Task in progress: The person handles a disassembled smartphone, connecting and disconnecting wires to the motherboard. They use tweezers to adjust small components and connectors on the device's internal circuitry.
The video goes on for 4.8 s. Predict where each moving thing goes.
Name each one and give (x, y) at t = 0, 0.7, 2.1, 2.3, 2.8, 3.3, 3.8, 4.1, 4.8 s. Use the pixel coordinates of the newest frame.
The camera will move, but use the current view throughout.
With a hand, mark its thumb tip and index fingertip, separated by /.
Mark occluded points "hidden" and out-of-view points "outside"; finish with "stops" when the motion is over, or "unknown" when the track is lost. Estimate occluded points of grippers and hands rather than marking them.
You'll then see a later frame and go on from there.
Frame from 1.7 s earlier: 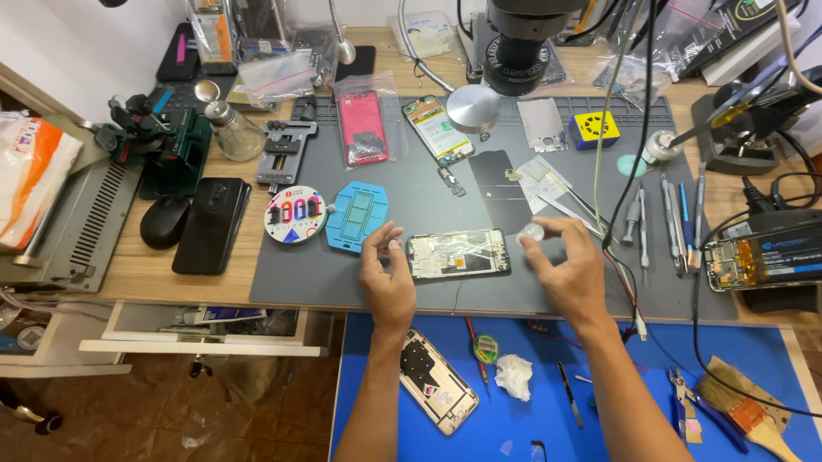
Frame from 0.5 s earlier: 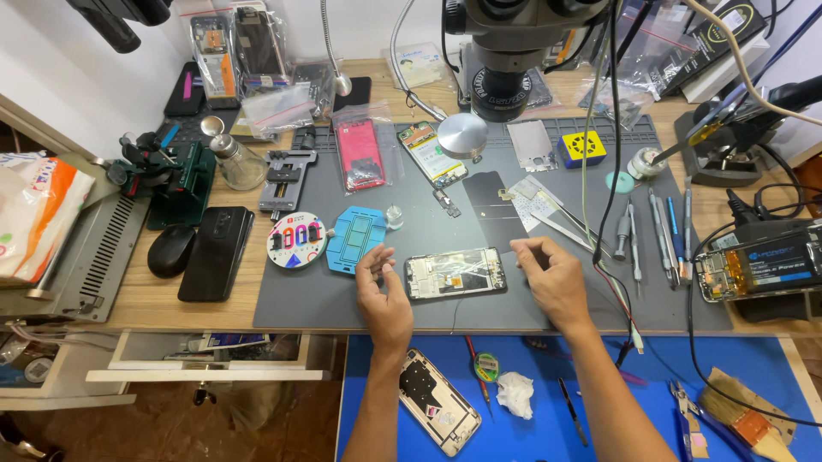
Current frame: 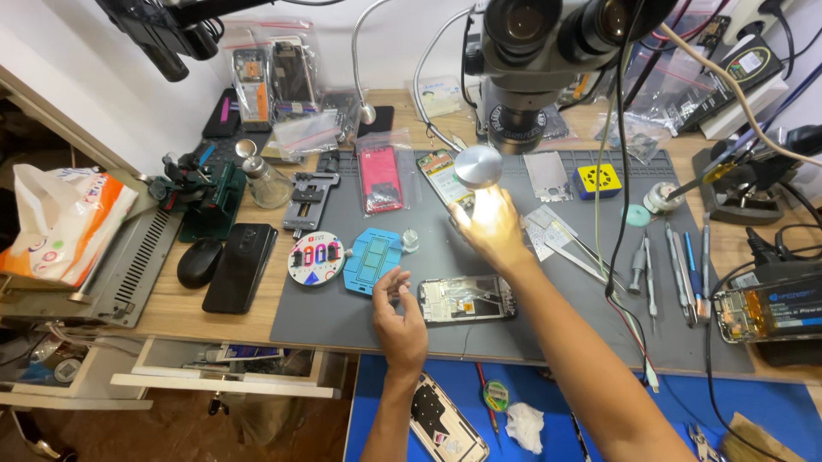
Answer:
opened smartphone with exposed battery: (447, 181) (446, 179) (485, 305) (497, 313) (481, 306) (456, 296) (465, 298) (466, 297) (475, 299)
left hand: (402, 291)/(399, 271) (404, 293)/(399, 271) (479, 309)/(458, 266) (505, 314)/(465, 267) (490, 311)/(492, 281) (463, 303)/(452, 258) (478, 311)/(466, 263) (479, 308)/(472, 268) (487, 308)/(485, 267)
right hand: (455, 208)/(471, 193) (439, 202)/(470, 181) (504, 300)/(488, 288) (509, 313)/(489, 305) (522, 305)/(500, 286) (502, 349)/(506, 301) (506, 341)/(502, 317) (510, 344)/(499, 330) (512, 357)/(502, 339)

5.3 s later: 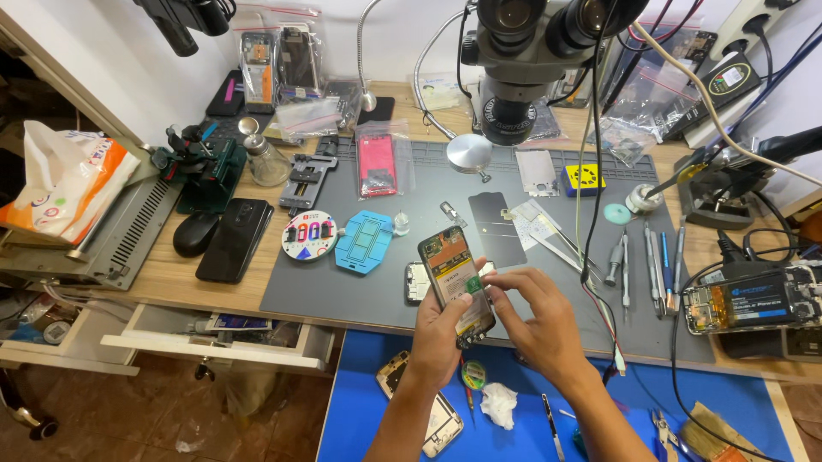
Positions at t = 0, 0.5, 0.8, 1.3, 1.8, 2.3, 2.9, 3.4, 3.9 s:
opened smartphone with exposed battery: (457, 284) (462, 291) (465, 298) (434, 284) (464, 301) (427, 282) (436, 271) (444, 254) (438, 246)
left hand: (469, 294)/(470, 257) (473, 302)/(470, 271) (475, 309)/(477, 281) (440, 290)/(436, 249) (440, 299)/(476, 271) (399, 277)/(425, 245) (417, 264)/(427, 242) (428, 249)/(437, 229) (420, 232)/(440, 222)
right hand: (493, 292)/(487, 282) (491, 281)/(477, 262) (492, 277)/(482, 256) (492, 308)/(486, 300) (500, 268)/(491, 253) (480, 322)/(476, 308) (468, 310)/(462, 307) (466, 287)/(462, 288) (461, 281)/(455, 279)

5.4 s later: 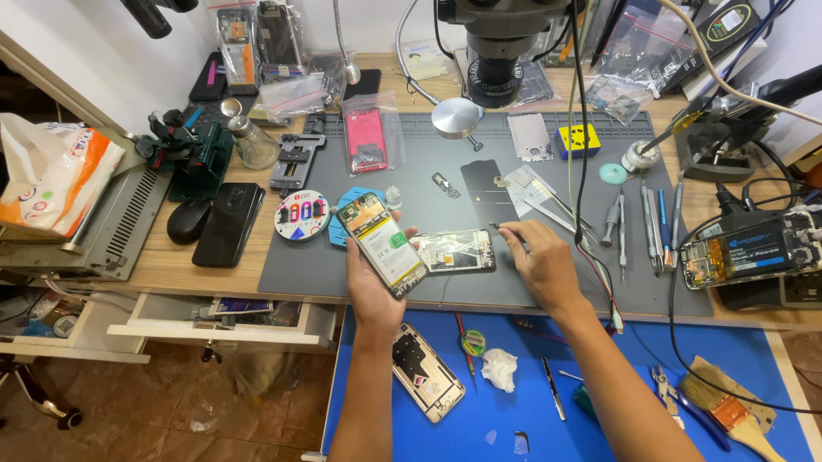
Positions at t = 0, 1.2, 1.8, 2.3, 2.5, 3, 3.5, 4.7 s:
opened smartphone with exposed battery: (381, 244) (456, 255) (464, 253) (466, 254) (463, 262) (445, 281) (465, 284) (472, 282)
metal tweezers: (554, 218) (554, 218) (554, 218) (554, 218) (554, 218) (554, 218) (554, 218) (538, 235)
left hand: (352, 239)/(372, 212) (444, 276)/(460, 236) (455, 277)/(466, 234) (458, 276)/(467, 234) (450, 274)/(468, 239) (417, 271)/(452, 243) (435, 269)/(472, 246) (442, 262)/(486, 247)
right hand: (500, 233)/(500, 233) (472, 235)/(473, 229) (476, 233)/(478, 230) (480, 230)/(479, 231) (479, 232)/(477, 232) (505, 236)/(492, 239) (621, 258)/(614, 250) (530, 244)/(527, 235)

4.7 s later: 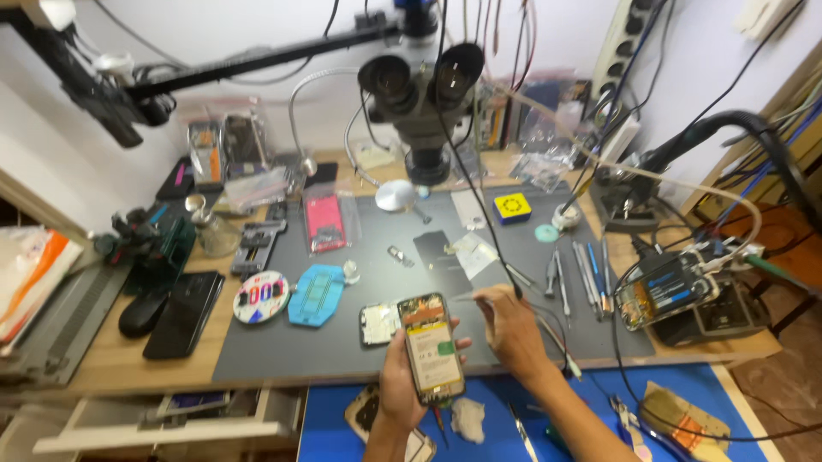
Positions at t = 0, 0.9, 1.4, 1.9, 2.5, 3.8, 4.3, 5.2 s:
metal tweezers: (485, 296) (492, 313) (484, 324) (496, 309) (498, 307) (493, 303) (495, 310) (486, 316)
right hand: (481, 307)/(477, 298) (480, 317)/(481, 311) (473, 327)/(472, 318) (487, 310)/(486, 310) (483, 308)/(486, 305) (485, 303)/(484, 300) (470, 309)/(484, 303) (461, 310)/(477, 312)

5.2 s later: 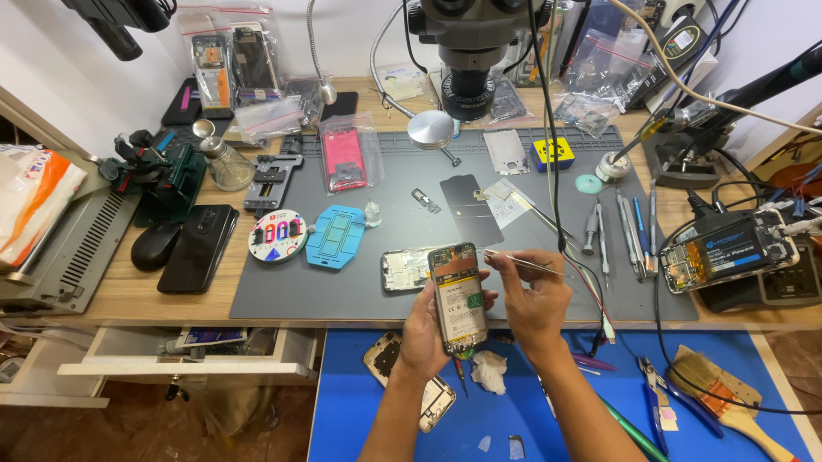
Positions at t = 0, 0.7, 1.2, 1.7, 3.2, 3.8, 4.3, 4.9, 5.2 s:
opened smartphone with exposed battery: (459, 298) (457, 299) (454, 299) (453, 300) (474, 296) (463, 305) (463, 309) (449, 286) (450, 278)
metal tweezers: (524, 262) (536, 252) (515, 260) (520, 241) (543, 246) stops
left hand: (429, 279)/(474, 261) (429, 282)/(472, 263) (423, 279)/(472, 270) (418, 276)/(470, 269) (471, 284)/(477, 256) (435, 273)/(483, 265) (433, 267)/(484, 273) (419, 251)/(467, 246) (420, 245)/(464, 240)
right hand: (496, 254)/(514, 257) (507, 241)/(521, 243) (515, 253)/(517, 252) (514, 246)/(522, 254) (498, 248)/(496, 250) (490, 255)/(485, 254) (489, 264)/(484, 261) (526, 289)/(524, 284) (558, 379)/(562, 374)

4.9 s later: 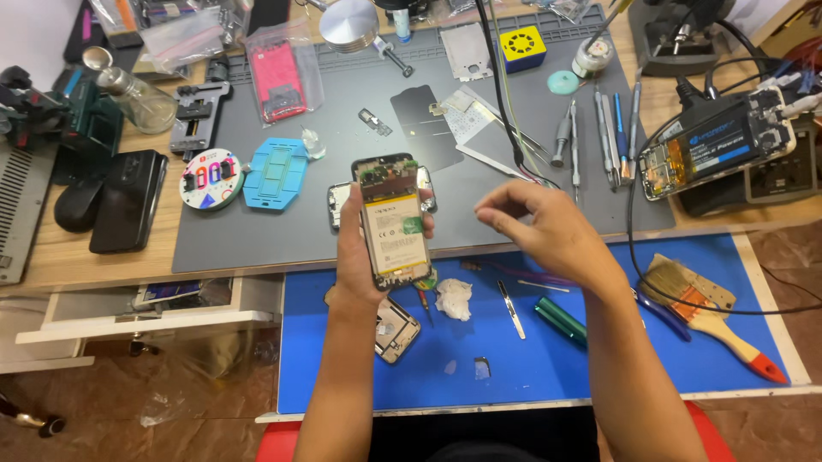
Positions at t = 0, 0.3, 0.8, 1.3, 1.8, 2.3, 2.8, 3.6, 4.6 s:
left hand: (352, 185)/(411, 174) (356, 178)/(411, 166) (350, 180)/(405, 164) (340, 184)/(395, 166) (357, 192)/(415, 183) (366, 192)/(425, 192) (367, 193)/(426, 192) (372, 193)/(426, 198) (365, 199)/(410, 190)
right hand: (480, 217)/(479, 211) (526, 305)/(530, 299) (532, 312)/(536, 311) (447, 200)/(458, 200) (410, 198)/(412, 176) (423, 206)/(430, 190) (426, 203)/(429, 192) (423, 206)/(432, 195) (416, 199)/(417, 194)

